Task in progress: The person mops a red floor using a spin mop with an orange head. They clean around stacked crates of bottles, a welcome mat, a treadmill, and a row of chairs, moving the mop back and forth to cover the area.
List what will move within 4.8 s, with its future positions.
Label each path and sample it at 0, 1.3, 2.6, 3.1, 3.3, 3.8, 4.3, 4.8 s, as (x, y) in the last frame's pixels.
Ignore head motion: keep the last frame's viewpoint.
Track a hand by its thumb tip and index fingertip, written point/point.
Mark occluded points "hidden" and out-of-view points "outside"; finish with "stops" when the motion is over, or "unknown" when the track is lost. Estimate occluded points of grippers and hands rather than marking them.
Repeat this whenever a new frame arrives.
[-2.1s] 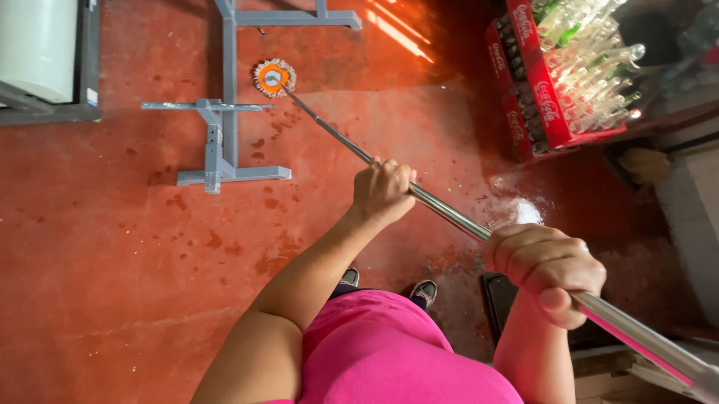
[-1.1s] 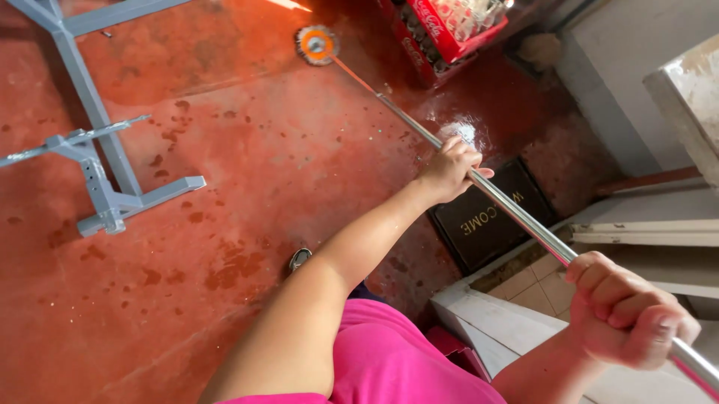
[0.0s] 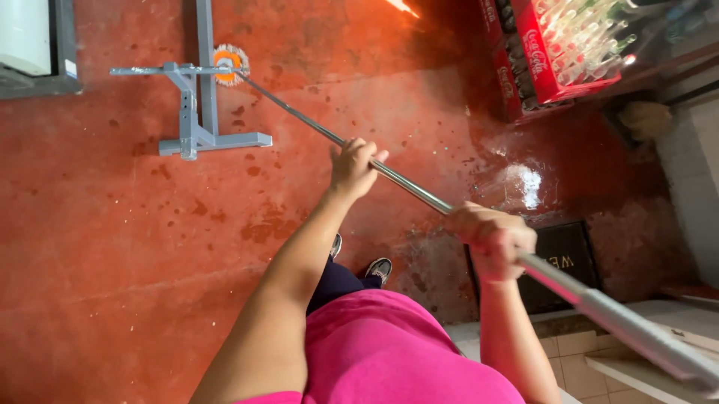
spin mop with orange head and metal handle: (384, 171) (525, 207) (529, 255) (366, 230) (355, 323) (279, 265) outside (120, 360)
left hand: (387, 156)/(373, 160) (597, 249)/(569, 244) (535, 242)/(528, 250) (395, 221)/(382, 220) (321, 290)/(308, 277) (338, 257)/(337, 251) outside/(275, 399) (217, 330)/(218, 324)
right hand: (502, 230)/(485, 257) outside outside (334, 401)/outside outside (122, 391)/(131, 382) outside outside

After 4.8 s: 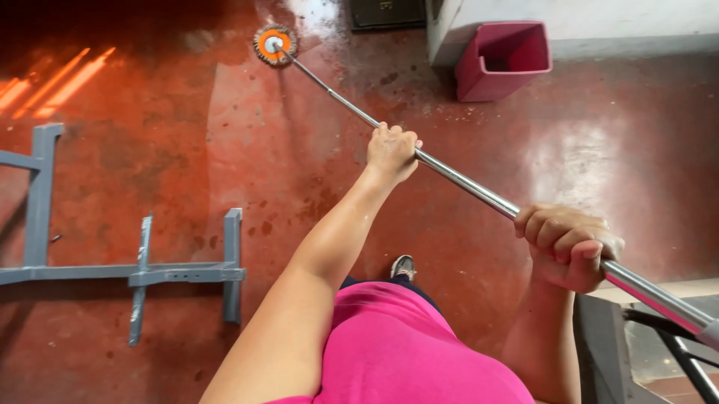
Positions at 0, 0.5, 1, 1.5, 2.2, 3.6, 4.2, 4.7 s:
spin mop with orange head and metal handle: (425, 158) (276, 176) (442, 246) (456, 268) (242, 214) outside (207, 401) outside
left hand: (411, 146)/(406, 147) (297, 150)/(288, 156) (454, 214)/(442, 219) (459, 232)/(447, 233) (272, 187)/(261, 189) (411, 347)/(402, 346) (247, 318)/(239, 317) (476, 391)/(468, 378)
right hand: (583, 245)/(556, 265) (304, 276)/(319, 288) outside outside (274, 343)/(293, 349) outside outside outside

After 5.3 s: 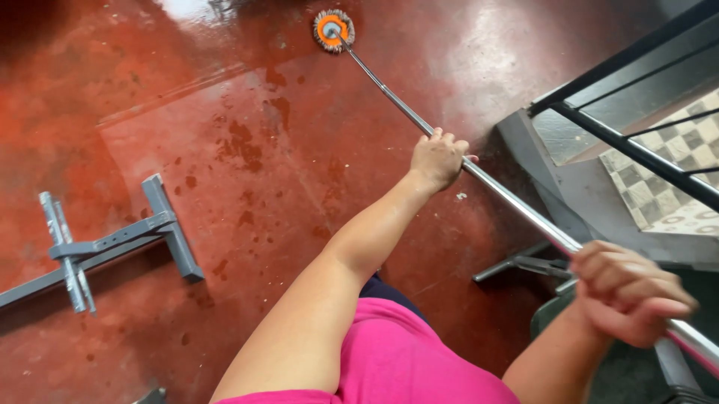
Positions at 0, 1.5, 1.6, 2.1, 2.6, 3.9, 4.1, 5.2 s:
spin mop with orange head and metal handle: (470, 167) (470, 277) (522, 279) (558, 297) (337, 291) (255, 287) (338, 318) outside
left hand: (475, 157)/(457, 155) (455, 223)/(448, 223) (501, 228)/(492, 222) (530, 249)/(514, 248) (322, 241)/(314, 242) (268, 230)/(264, 235) (330, 250)/(326, 259) (524, 354)/(506, 353)
right hand: (669, 307)/(618, 314) outside outside outside outside/(459, 399) outside outside outside

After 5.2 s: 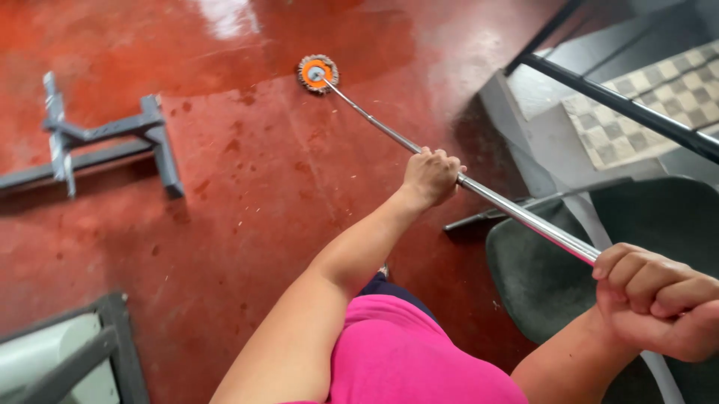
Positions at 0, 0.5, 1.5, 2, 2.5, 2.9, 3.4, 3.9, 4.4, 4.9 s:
spin mop with orange head and metal handle: (465, 182) (281, 226) (575, 218) (455, 265) (371, 291) (543, 270) (681, 295) (474, 329) (435, 307) (681, 306)
left hand: (457, 166)/(444, 173) (297, 195)/(289, 202) (542, 196)/(527, 195) (422, 227)/(419, 230) (358, 241)/(346, 248) (503, 228)/(489, 228) (631, 255)/(612, 251) (434, 277)/(432, 279) (406, 255)/(397, 259) (629, 261)/(613, 256)
right hand: (718, 306)/(661, 311) (386, 341)/(383, 337) outside outside/(664, 403) outside outside outside outside outside outside

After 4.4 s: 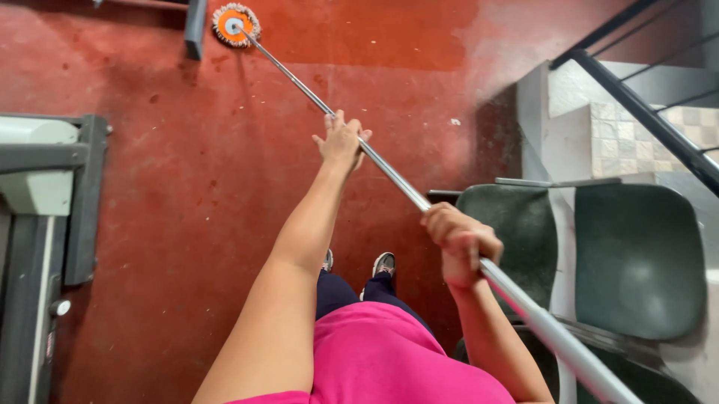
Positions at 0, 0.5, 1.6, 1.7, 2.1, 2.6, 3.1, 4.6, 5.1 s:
spin mop with orange head and metal handle: (368, 151) (590, 221) (395, 172) (409, 191) (318, 184) (176, 123) (93, 89) outside outside
left hand: (369, 135)/(360, 139) (569, 205)/(557, 201) (378, 151)/(373, 157) (386, 163)/(385, 171) (320, 152)/(319, 161) (230, 120)/(223, 113) (212, 91)/(213, 107) outside outside
right hand: (471, 240)/(446, 257) outside (633, 262)/(562, 266) outside/(628, 289) (441, 299)/(442, 295) (150, 211)/(187, 220) (109, 159)/(165, 176) outside outside

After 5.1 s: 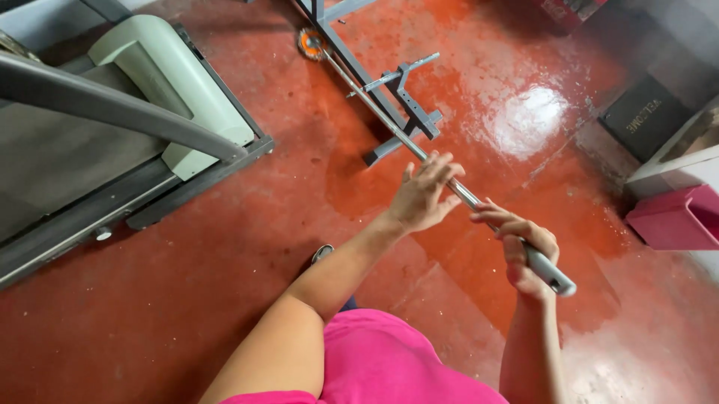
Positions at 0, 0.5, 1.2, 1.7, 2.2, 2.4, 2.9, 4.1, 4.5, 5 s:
spin mop with orange head and metal handle: (404, 139) (332, 20) (424, 162) (496, 211) (369, 58) (338, 10) outside (386, 54) outside outside
left hand: (456, 200)/(460, 174) (359, 139)/(357, 114) (454, 209)/(459, 185) (555, 228)/(533, 249) (418, 95)/(406, 110) (384, 51)/(372, 68) (374, 39)/(365, 52) (437, 73)/(430, 94) outside/(335, 11) outside/(332, 3)
right hand: (506, 237)/(493, 241) (390, 105)/(384, 109) (526, 299)/(496, 258) outside/(647, 348) (435, 123)/(433, 139) (384, 59)/(387, 77) (365, 46)/(374, 59) (519, 111)/(506, 132) outside/(358, 12) outside/(357, 2)

